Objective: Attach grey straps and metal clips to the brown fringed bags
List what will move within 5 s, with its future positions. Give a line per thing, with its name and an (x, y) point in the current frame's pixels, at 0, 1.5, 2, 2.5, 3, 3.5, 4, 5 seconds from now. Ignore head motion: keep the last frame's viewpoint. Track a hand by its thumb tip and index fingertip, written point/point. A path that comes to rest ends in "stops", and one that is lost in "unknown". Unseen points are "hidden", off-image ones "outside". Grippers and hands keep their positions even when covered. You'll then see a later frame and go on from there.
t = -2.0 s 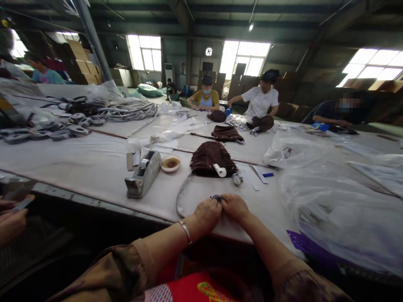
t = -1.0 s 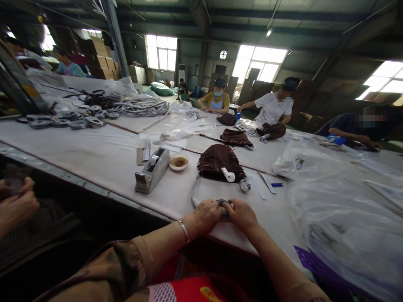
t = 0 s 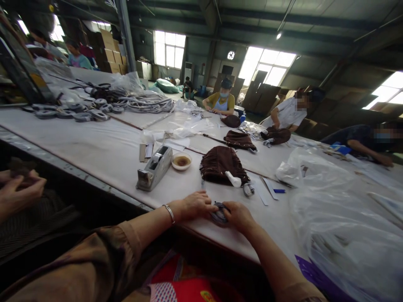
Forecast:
grey strap: (219, 214) (227, 208) (227, 208) (229, 207) (229, 206) (231, 202) (225, 187) (231, 197)
cardboard strip: (261, 193) (261, 193) (261, 193) (264, 193) (267, 194) (252, 210) (233, 202) (228, 190)
left hand: (211, 214)/(214, 209) (228, 214)/(221, 212) (227, 217)/(218, 215) (226, 213)/(223, 217) (226, 214)/(222, 216) (228, 208)/(229, 209) (222, 190)/(222, 194) (229, 204)/(224, 208)
right hand: (225, 209)/(224, 212) (263, 195)/(261, 198) (273, 201)/(265, 199) unknown

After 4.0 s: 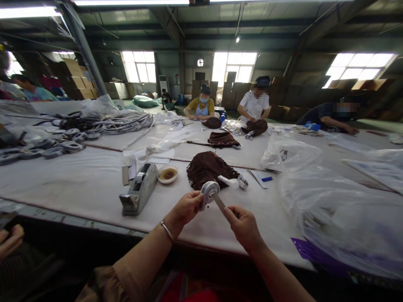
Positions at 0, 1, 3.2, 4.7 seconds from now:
grey strap: (210, 191) (217, 200) hidden (221, 220)
cardboard strip: (221, 205) (215, 194) (216, 207) (223, 219)
left hand: (206, 195)/(209, 199) (215, 209)/(212, 213) unknown
right hand: (224, 208)/(225, 216) (220, 204)/(218, 205) (229, 220)/(220, 220) (226, 223)/(225, 228)

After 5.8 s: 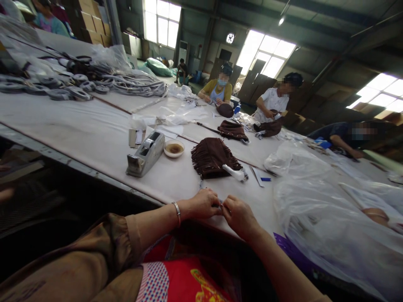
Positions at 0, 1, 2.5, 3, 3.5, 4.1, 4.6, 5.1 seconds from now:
grey strap: (221, 206) (222, 200) hidden hidden hidden (228, 187) (233, 191) (231, 190)
cardboard strip: (221, 207) (223, 201) hidden hidden hidden (228, 191) (233, 198) (232, 195)
left hand: (223, 215)/(218, 213) (225, 204)/(218, 206) unknown
right hand: (224, 206)/(226, 213) (228, 207)/(224, 198) (120, 152)/(126, 155) (120, 171)/(124, 176) (202, 186)/(202, 196) (231, 195)/(230, 205) (234, 198)/(235, 210) (233, 197)/(233, 206)

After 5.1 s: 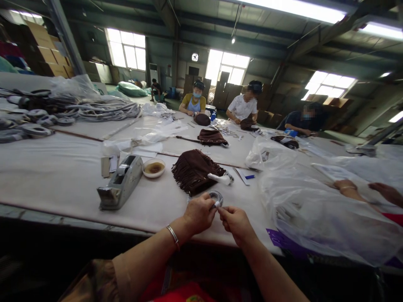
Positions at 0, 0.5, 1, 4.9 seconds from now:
brown fringed bag: (212, 138) (212, 138) (212, 138) (218, 144)
grey strap: (215, 199) (216, 201) (213, 195) (280, 122)
cardboard strip: (217, 204) (217, 203) (212, 197) hidden
left hand: (215, 209)/(214, 210) (217, 207)/(217, 208) (210, 199)/(209, 208) (220, 119)/(222, 119)
right hand: (217, 206)/(221, 215) (218, 209)/(220, 212) (214, 200)/(214, 203) unknown

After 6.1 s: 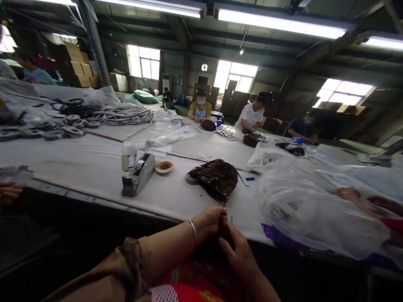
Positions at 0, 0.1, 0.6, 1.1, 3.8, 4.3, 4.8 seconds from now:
brown strap with metal clip: (223, 220) (224, 222) (211, 218) (200, 225) hidden hidden (238, 207)
white tissue paper piece: hidden hidden hidden hidden hidden (300, 204) (272, 187)
left hand: (227, 210)/(224, 212) (228, 212)/(225, 213) (210, 234)/(212, 229) (191, 225)/(191, 230) (296, 215)/(294, 218) (303, 205)/(302, 204) (264, 184)/(259, 183)
right hand: (224, 239)/(225, 221) (222, 244)/(224, 223) (215, 233)/(211, 215) (210, 224)/(211, 228) unknown

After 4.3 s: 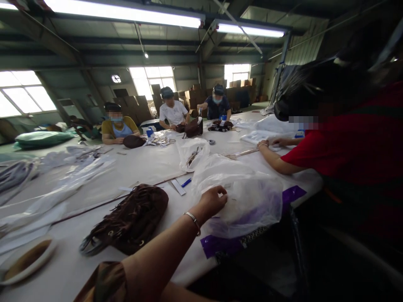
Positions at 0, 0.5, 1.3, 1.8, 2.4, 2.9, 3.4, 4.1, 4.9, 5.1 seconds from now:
brown strap with metal clip: hidden (155, 262) outside outside outside outside outside outside outside hidden
white tissue paper piece: (224, 197) (143, 238) outside outside outside outside outside outside outside outside
left hand: (225, 197)/(225, 195) (124, 246)/(127, 240) outside outside outside outside outside outside outside outside

